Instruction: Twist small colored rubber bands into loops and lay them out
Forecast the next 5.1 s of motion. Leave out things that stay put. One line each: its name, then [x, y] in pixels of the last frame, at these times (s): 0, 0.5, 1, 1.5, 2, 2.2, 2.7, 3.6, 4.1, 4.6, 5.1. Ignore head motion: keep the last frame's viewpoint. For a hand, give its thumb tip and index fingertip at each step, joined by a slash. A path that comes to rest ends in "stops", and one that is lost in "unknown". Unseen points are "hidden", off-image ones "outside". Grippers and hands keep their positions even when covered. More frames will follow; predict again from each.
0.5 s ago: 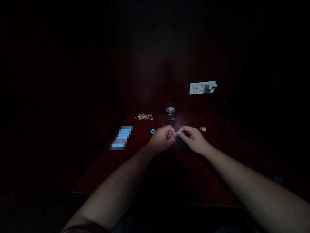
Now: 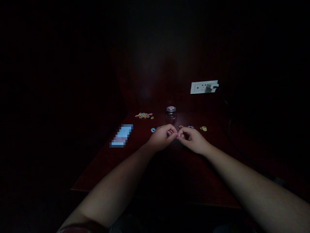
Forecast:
left hand: [177, 134]/[177, 134] [175, 136]/[176, 134] [173, 133]/[173, 133] [173, 132]/[173, 132] [174, 134]/[176, 134] [173, 132]/[174, 132] [175, 132]/[174, 132] [175, 135]/[174, 141] [177, 135]/[178, 135] stops
right hand: [176, 138]/[180, 140] [179, 132]/[179, 134] [177, 132]/[179, 135] [174, 135]/[177, 138] [174, 137]/[177, 138] [176, 136]/[176, 137] [179, 135]/[184, 139] [181, 137]/[186, 139] [179, 134]/[181, 137] stops

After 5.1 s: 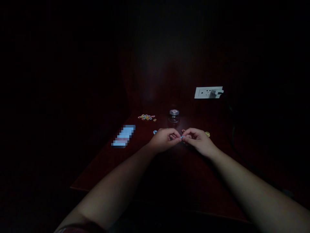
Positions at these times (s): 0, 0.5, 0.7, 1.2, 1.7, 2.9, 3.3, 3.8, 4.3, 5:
left hand: [182, 140]/[180, 139] [180, 139]/[180, 137] [179, 138]/[179, 136] [180, 138]/[180, 135] [180, 137]/[181, 136] [180, 135]/[180, 134] [179, 134]/[179, 132] [179, 133]/[180, 134] [179, 133]/[180, 135] [183, 137]/[183, 134]

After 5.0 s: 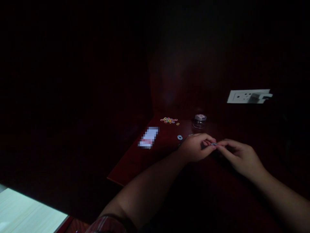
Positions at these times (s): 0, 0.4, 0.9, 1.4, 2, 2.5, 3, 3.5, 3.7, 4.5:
left hand: [217, 147]/[217, 143] [214, 143]/[213, 143] [213, 144]/[212, 144] [214, 146]/[213, 145] [212, 149]/[211, 148] [210, 145]/[208, 144] [210, 147]/[210, 145] stops

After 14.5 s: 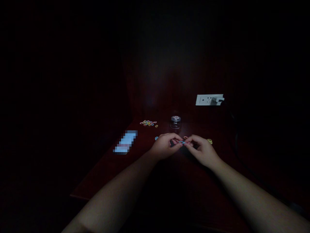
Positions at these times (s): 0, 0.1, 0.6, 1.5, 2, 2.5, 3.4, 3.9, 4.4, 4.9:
left hand: [182, 145]/[183, 141] [182, 145]/[183, 142] [182, 143]/[183, 143] [182, 143]/[181, 142] [182, 145]/[182, 143] [181, 144]/[180, 143] [182, 145]/[180, 143] [183, 147]/[183, 145] [187, 150]/[185, 143] [185, 146]/[186, 143]

